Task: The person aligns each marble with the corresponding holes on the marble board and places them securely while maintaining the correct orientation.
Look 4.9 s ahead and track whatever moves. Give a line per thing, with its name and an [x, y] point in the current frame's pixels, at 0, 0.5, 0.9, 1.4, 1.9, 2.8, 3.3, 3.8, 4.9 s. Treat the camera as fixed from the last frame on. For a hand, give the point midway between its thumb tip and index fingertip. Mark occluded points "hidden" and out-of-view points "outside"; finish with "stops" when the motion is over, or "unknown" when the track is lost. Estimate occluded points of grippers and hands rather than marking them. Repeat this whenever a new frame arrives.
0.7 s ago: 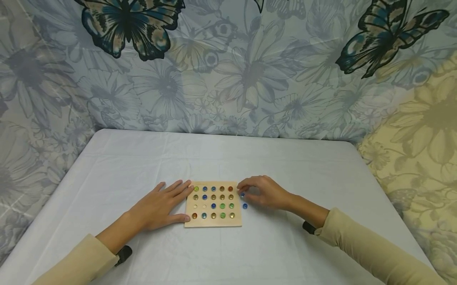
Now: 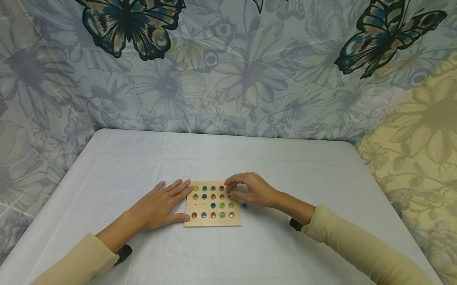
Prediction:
blue glass marble: [230, 192] [215, 193] [207, 199] [203, 202] stops
blue glass marble: [244, 205] [244, 205] [244, 205] [244, 205] [244, 205] [244, 205] [244, 205] [244, 203] [242, 195]
right hand: [233, 191] [219, 193] [210, 199] [207, 203] [207, 202] [246, 197] [247, 205] [247, 204] [246, 196]

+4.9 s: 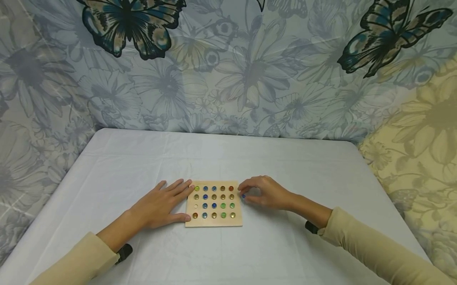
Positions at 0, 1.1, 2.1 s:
blue glass marble: [243, 196] [218, 196] hidden
right hand: [247, 197] [221, 198] unknown

